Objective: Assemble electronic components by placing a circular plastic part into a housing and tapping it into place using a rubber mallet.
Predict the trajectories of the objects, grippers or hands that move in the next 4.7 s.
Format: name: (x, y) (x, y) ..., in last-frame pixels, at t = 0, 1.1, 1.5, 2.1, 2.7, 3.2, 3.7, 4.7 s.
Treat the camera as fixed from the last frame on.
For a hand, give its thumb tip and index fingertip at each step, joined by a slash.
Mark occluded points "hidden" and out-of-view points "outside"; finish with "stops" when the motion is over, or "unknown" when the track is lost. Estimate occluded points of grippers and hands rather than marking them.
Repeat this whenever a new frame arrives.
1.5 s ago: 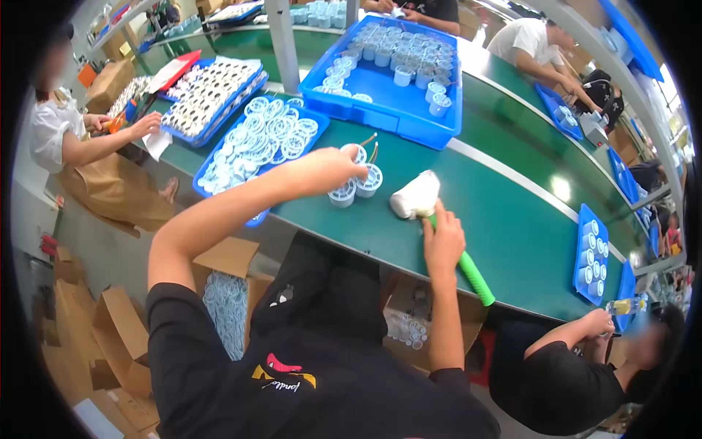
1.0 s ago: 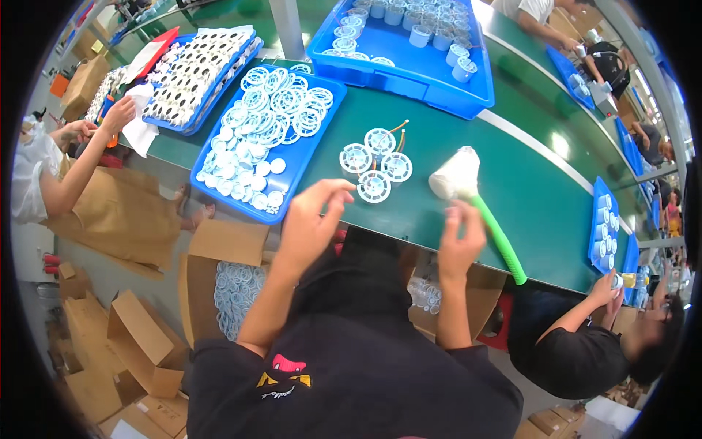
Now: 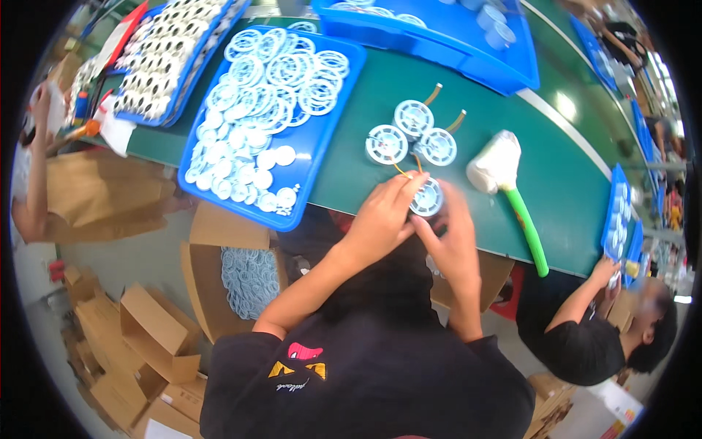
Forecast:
pale blue cylindrical housing with wire: (424, 196) (395, 160) (382, 170) (388, 174) (381, 172) (386, 190) stops
small white plastic disc: hidden (401, 163) (384, 174) (396, 176) (381, 177) (385, 195) (389, 193) (390, 186)
pale blue spoked plastic ring: hidden hidden hidden (331, 88) (444, 191) (439, 192) (398, 200) (390, 186)
left hand: (417, 220)/(425, 174) (400, 178)/(390, 136) (391, 186)/(377, 146) (400, 191)/(387, 150) (387, 191)/(373, 151) (390, 208)/(376, 168) (392, 208)/(373, 168) (398, 201)/(377, 168)
right hand: (415, 223)/(434, 182) (406, 160)/(402, 153) (390, 156)/(390, 146) (336, 91)/(339, 81) (456, 206)/(467, 180) (432, 206)/(450, 176) (392, 219)/(413, 182) (377, 202)/(403, 168)

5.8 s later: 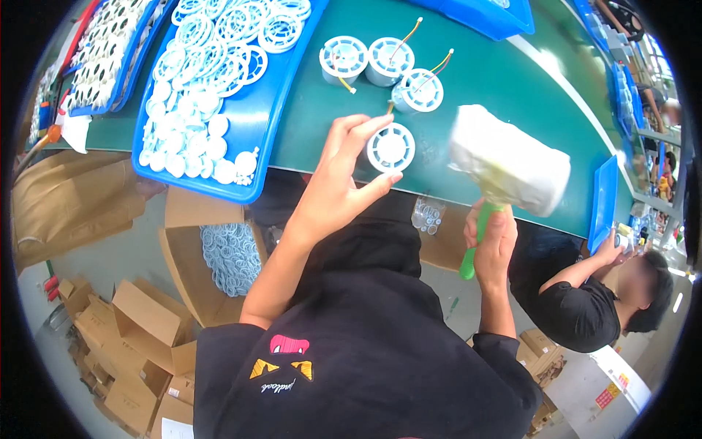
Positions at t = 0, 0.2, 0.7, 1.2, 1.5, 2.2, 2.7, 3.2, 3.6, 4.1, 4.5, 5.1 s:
green-handled mallet with white wrapped head: (501, 184) (495, 185) (506, 182) (511, 189) (498, 170) (526, 177) (431, 200) (473, 152) stops
pale blue cylindrical housing with wire: (389, 149) (388, 148) (397, 146) (421, 153) (427, 152) (470, 157) (507, 121) (507, 121) (507, 121) (507, 121) hidden hidden
pale blue cylindrical housing with wire: (418, 92) (418, 92) (418, 92) (418, 92) (418, 92) (418, 92) (415, 91) (371, 136) (377, 135) (371, 134) (383, 131) (374, 136)
small white plastic disc: (391, 148) (389, 147) (398, 146) (423, 153) (429, 153) (481, 133) (515, 122) (515, 122) (515, 122) hidden hidden hidden
pale blue spoked plastic ring: (391, 148) (389, 147) (399, 145) (423, 153) (429, 153) (474, 159) (515, 122) (515, 122) (515, 122) hidden hidden hidden
small white plastic disc: hidden hidden hidden hidden hidden hidden hidden hidden hidden hidden (226, 122) (378, 139)
left hand: (393, 172)/(379, 112) (391, 173)/(371, 107) (406, 176)/(380, 106) (417, 178)/(413, 115) (419, 176)/(423, 116) (454, 172)/(457, 141) (427, 120)/(433, 83) (365, 164)/(391, 126) (362, 163)/(365, 112) (381, 156)/(352, 112) (398, 153)/(362, 110) (382, 149)/(357, 115)
right hand: (489, 201)/(467, 202) (485, 201)/(467, 202) (493, 201)/(473, 199) (495, 203)/(477, 205) (515, 196)/(497, 208) (519, 208)/(512, 203) (437, 216)/(458, 202) (469, 172)/(487, 163) (367, 159)/(376, 130) (253, 172)/(238, 160) (245, 156)/(233, 144) (376, 149)/(366, 117)

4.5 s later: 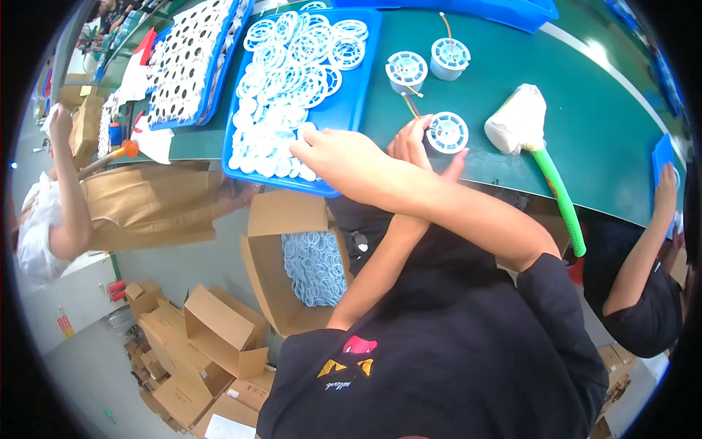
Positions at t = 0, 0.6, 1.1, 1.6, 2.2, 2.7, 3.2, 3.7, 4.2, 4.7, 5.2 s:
pale blue cylindrical housing with wire: (446, 133) (439, 137) hidden hidden (444, 139) (440, 140) (439, 139) (441, 141) (443, 143) (446, 143) (468, 127)
small white plastic disc: (306, 133) (442, 137) hidden hidden (444, 145) (439, 141) (438, 139) (441, 142) (444, 143) (448, 143) (470, 127)
pale blue spoked plastic ring: hidden hidden hidden (310, 89) (540, 116) (537, 133) (532, 132) (443, 140) (444, 143) (448, 143) (470, 127)
left hand: (463, 152)/(425, 114) (448, 149)/(421, 119) (446, 150)/(421, 120) (460, 159)/(433, 126) (458, 161)/(427, 121) (450, 158)/(424, 123) (451, 161)/(422, 122) (446, 165)/(425, 119) (446, 166)/(425, 121) (467, 161)/(431, 125) (483, 151)/(459, 106)
right hand: (326, 162)/(314, 152) (442, 147)/(429, 119) (389, 134)/(380, 114) (312, 106)/(310, 92) (570, 123)/(538, 109) (531, 136)/(532, 124) (519, 135)/(532, 119) (453, 166)/(444, 121) (451, 168)/(446, 122) (449, 167)/(447, 123) (526, 171)/(548, 138)

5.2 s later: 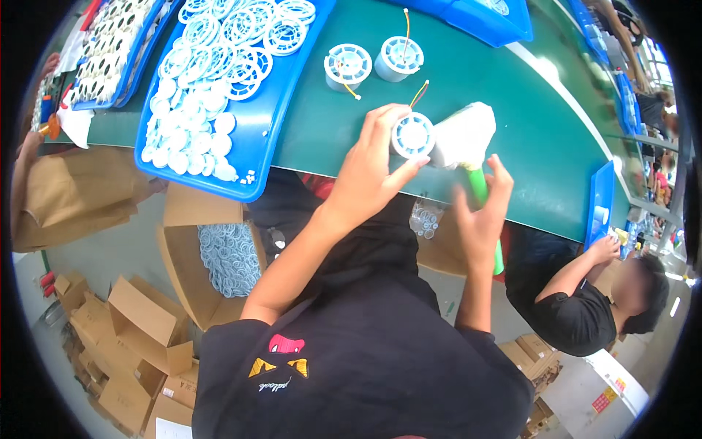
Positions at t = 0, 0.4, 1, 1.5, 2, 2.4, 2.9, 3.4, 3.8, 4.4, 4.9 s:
green-handled mallet with white wrapped head: (472, 162) (539, 191) (519, 172) (533, 168) (530, 166) (493, 165) (498, 152) (488, 120) (489, 101) (403, 188) (354, 257)
pale blue cylindrical housing with wire: (412, 136) (417, 135) (412, 134) (410, 130) (410, 135) (410, 133) (413, 133) (414, 136) (418, 137) (428, 135) (437, 133)
left hand: (423, 162)/(406, 112) (426, 165)/(414, 111) (422, 164)/(407, 103) (428, 161)/(402, 98) (419, 157)/(402, 97) (418, 160)/(405, 99) (423, 159)/(408, 98) (423, 158)/(405, 95) (424, 160)/(412, 110) (413, 162)/(403, 126) (430, 150)/(414, 102)
right hand: (464, 184)/(493, 155) (499, 182)/(499, 180) (487, 177)/(485, 174) (492, 175)/(490, 170) (495, 177)/(494, 168) (489, 180)/(487, 172) (500, 167)/(503, 160) (501, 131)/(499, 116) (498, 123)/(500, 105) (388, 221)/(400, 203) (356, 287)/(352, 251)

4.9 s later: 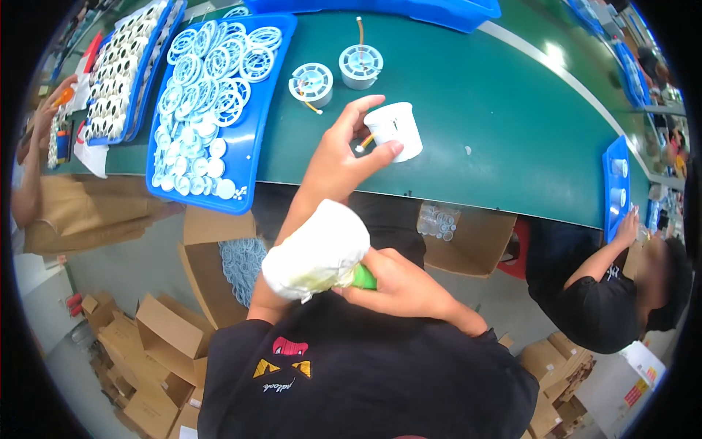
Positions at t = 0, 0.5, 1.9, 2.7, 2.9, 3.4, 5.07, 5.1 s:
green-handled mallet with white wrapped head: (335, 260) (354, 248) (424, 133) stops
pale blue cylindrical housing with wire: (395, 132) (484, 120) (474, 124) (474, 124) (474, 124) (474, 124) hidden hidden
pale blue cylindrical housing with wire: (311, 85) (311, 85) (327, 98) (341, 99) (343, 100) (346, 100) (326, 126) (325, 125)
small white plastic disc: hidden hidden hidden (321, 91) (340, 105) (354, 103) (333, 131) (331, 131)
pale blue spoked plastic ring: hidden hidden hidden hidden hidden (229, 102) (335, 149) (328, 141)
left hand: (401, 150)/(383, 105) (472, 143)/(470, 97) (352, 119)/(315, 81) (355, 123)/(328, 90) (359, 118)/(330, 85) (371, 115)/(340, 81) (340, 149)/(314, 111) (338, 149)/(314, 111)
right hand: (340, 290)/(336, 255) (358, 278)/(353, 249) (331, 123)/(325, 99) (315, 114)/(317, 95) (340, 111)/(343, 98) (253, 107)/(248, 97) (330, 170)/(331, 133) (326, 166)/(326, 127)

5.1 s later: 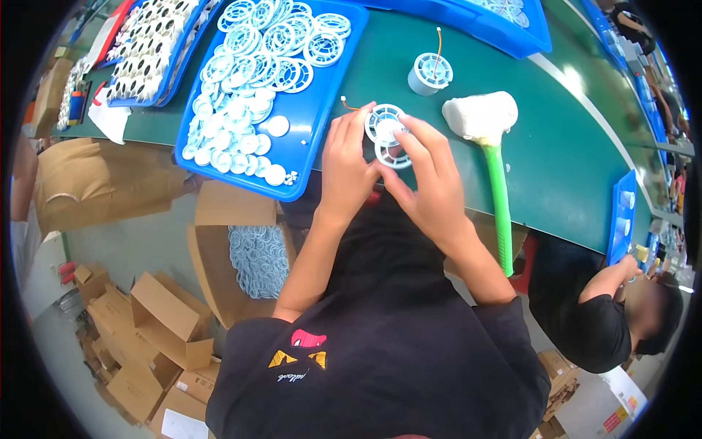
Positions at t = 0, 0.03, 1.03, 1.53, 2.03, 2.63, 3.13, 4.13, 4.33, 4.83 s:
green-handled mallet with white wrapped head: (489, 143) (489, 143) (489, 143) (489, 143) (516, 163) (502, 159) (499, 161) (481, 135) (510, 123) (465, 184)
pale blue cylindrical housing with wire: (385, 124) (384, 123) (388, 126) (391, 126) (419, 128) (420, 130) (415, 135) (422, 136) (421, 133) (489, 130)
small white plastic disc: (388, 130) (386, 130) (389, 125) (391, 125) (423, 126) (424, 130) (416, 134) (424, 135) (422, 132) (492, 128)
pale blue spoked plastic ring: (396, 148) (390, 140) (389, 125) (391, 125) (423, 126) (424, 130) (416, 134) (424, 135) (422, 132) (492, 128)
left hand: (391, 148)/(374, 107) (389, 148)/(373, 107) (389, 145)/(373, 111) (406, 146)/(376, 106) (426, 154)/(411, 105) (419, 150)/(406, 99) (438, 161)/(416, 103) (427, 160)/(401, 101) (424, 157)/(397, 99) (400, 127)/(397, 105)
right hand: (385, 168)/(398, 132) (382, 163)/(393, 126) (370, 139)/(392, 103) (391, 149)/(411, 108) (510, 168)/(497, 160) (511, 170)/(490, 170) (510, 172)/(487, 176) (499, 138)/(481, 142) (509, 128)/(486, 134) (453, 200)/(467, 182)

